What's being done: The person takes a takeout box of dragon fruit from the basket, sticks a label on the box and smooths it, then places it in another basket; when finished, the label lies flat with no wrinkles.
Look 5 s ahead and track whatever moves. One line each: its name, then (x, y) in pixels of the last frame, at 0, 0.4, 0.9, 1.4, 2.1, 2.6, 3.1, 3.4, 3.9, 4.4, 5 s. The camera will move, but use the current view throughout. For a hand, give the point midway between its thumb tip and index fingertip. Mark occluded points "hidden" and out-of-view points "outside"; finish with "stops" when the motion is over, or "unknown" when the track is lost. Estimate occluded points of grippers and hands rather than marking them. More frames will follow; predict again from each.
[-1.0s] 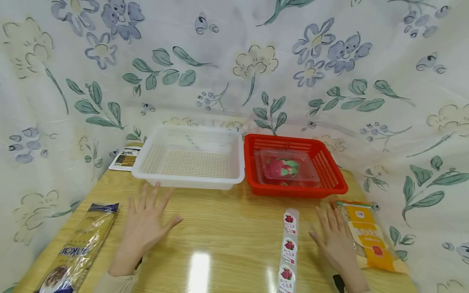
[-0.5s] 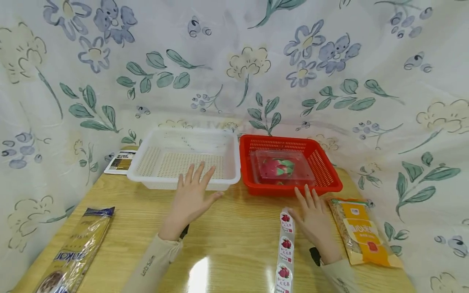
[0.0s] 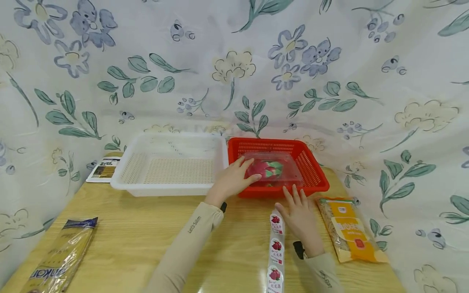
clear plastic box of dragon fruit: (270, 169) (271, 169) (274, 168) (275, 166) (277, 160) (275, 158) (268, 154) (263, 159) (254, 167) (232, 182) (212, 223)
left hand: (251, 169) (256, 175) (257, 174) (256, 169) (263, 162) (258, 161) (247, 160) (239, 169) (228, 182) (203, 208) (180, 254)
right hand: (275, 197) (276, 196) (276, 197) (275, 198) (274, 198) (275, 198) (276, 196) (281, 191) (287, 174) (266, 181) (246, 223)

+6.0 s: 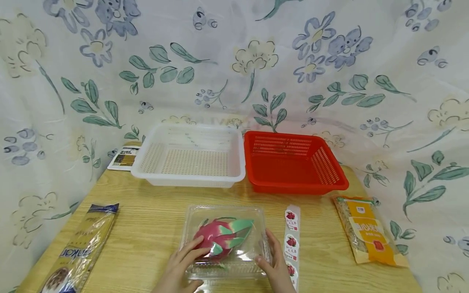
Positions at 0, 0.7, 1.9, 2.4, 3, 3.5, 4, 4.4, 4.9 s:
strip of label backing paper: (292, 248) (290, 246) (276, 230) (249, 241) (247, 243) (297, 237) (291, 252) stops
dragon fruit sticker label: (292, 220) (292, 219) (273, 210) (242, 235) (234, 240) (226, 238) stops
left hand: (201, 267) (198, 260) (222, 245) (232, 241) (221, 235) (216, 236) (214, 245) stops
right hand: (256, 242) (291, 229) (271, 235) (245, 256) (249, 255) (295, 228) (290, 233) (283, 239) (273, 226)

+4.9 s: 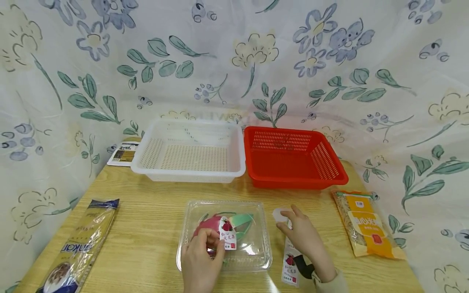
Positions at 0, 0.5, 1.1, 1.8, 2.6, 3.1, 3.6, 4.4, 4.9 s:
strip of label backing paper: (289, 248) (307, 236) stops
left hand: (215, 241) (216, 239) (215, 237) (217, 241) (217, 236) (217, 234) (217, 230) (209, 249) (203, 257)
right hand: (273, 221) (224, 218) (222, 214) (223, 227) (222, 231) (220, 227) (219, 236) (238, 245) (245, 254)

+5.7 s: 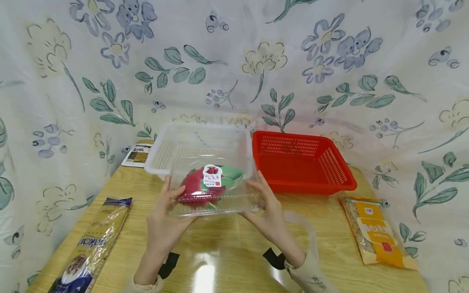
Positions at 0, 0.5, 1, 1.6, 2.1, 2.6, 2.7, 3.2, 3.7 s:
clear plastic box of dragon fruit: (213, 184) (206, 148) (210, 146) (211, 146) (208, 146) (210, 152) (211, 154) stops
dragon fruit sticker label: (212, 176) (203, 138) (207, 133) (208, 134) (204, 133) (208, 141) (208, 143) (208, 153) (209, 153)
left hand: (187, 203) (181, 155) (187, 142) (192, 138) (189, 136) (191, 144) (189, 145) (185, 161) (186, 166)
right hand: (239, 198) (233, 154) (228, 164) (221, 184) (221, 187) stops

